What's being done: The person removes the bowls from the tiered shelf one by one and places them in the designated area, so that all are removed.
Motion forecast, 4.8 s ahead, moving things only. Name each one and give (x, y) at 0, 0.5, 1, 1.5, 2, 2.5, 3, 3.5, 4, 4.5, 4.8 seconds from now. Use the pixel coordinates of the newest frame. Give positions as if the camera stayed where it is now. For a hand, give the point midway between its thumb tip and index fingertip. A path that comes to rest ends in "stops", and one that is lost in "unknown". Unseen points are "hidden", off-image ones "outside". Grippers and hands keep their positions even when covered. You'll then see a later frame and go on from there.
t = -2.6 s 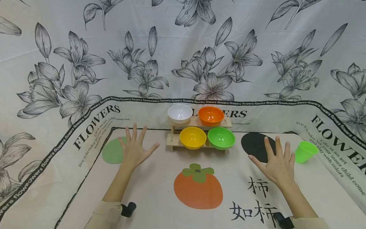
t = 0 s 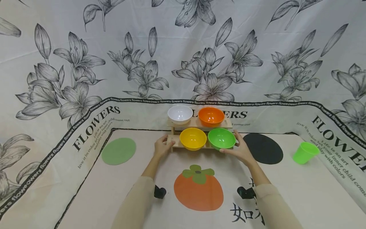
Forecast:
green bowl: (221, 139) (222, 139) (221, 139) (223, 141) (225, 151) (220, 163) (205, 171) (192, 172) (187, 173) stops
right hand: (234, 138) (230, 138) (230, 138) (232, 141) (234, 151) (228, 163) (214, 169) (201, 170) (196, 171) stops

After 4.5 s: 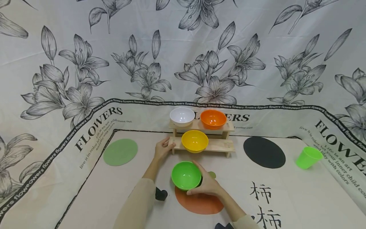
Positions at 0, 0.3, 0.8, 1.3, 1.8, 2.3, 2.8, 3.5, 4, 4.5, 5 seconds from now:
right hand: (196, 173) (196, 173) (196, 173) (198, 172) (210, 156) (213, 143) (207, 141) (204, 140) stops

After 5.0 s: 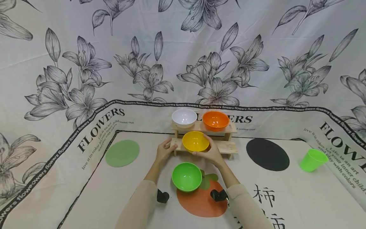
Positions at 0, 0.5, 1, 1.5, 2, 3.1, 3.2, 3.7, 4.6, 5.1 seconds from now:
yellow bowl: (196, 142) (195, 142) (195, 143) (198, 143) (205, 151) (214, 167) (215, 168) (217, 172) (218, 178) (218, 178)
right hand: (205, 142) (205, 142) (205, 143) (208, 144) (215, 151) (224, 167) (224, 168) (226, 172) (228, 177) (228, 178)

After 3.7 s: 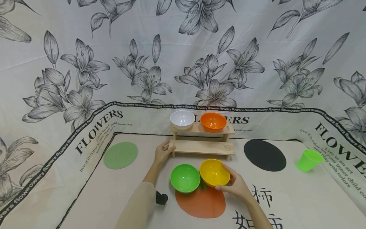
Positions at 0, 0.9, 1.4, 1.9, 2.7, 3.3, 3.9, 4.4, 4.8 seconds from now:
right hand: (224, 173) (225, 177) (225, 178) (229, 166) (233, 134) (230, 125) (223, 123) stops

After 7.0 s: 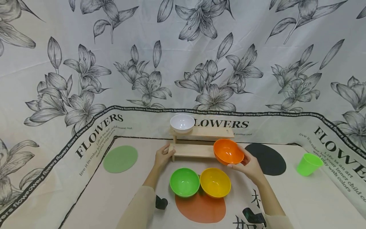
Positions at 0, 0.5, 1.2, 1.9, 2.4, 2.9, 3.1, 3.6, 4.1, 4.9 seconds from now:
orange bowl: (229, 151) (236, 160) (244, 172) (246, 181) (246, 183) (244, 180) stops
right hand: (238, 153) (245, 161) (254, 172) (254, 180) (254, 182) (254, 176) (255, 166) (247, 147) (235, 133) (217, 125)

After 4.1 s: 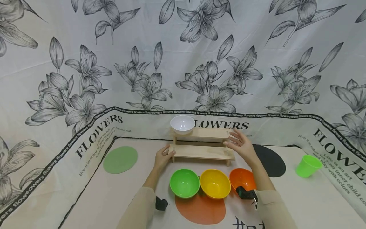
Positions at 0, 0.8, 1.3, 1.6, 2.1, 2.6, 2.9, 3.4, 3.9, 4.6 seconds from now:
white bowl: (182, 124) (182, 124) (182, 124) (183, 125) (184, 126) (189, 128) (190, 128) (190, 129) (207, 134) (258, 162)
right hand: (235, 135) (217, 126) (200, 124) (193, 124) (195, 129) (199, 130) (201, 131) (201, 131) (217, 137) (268, 166)

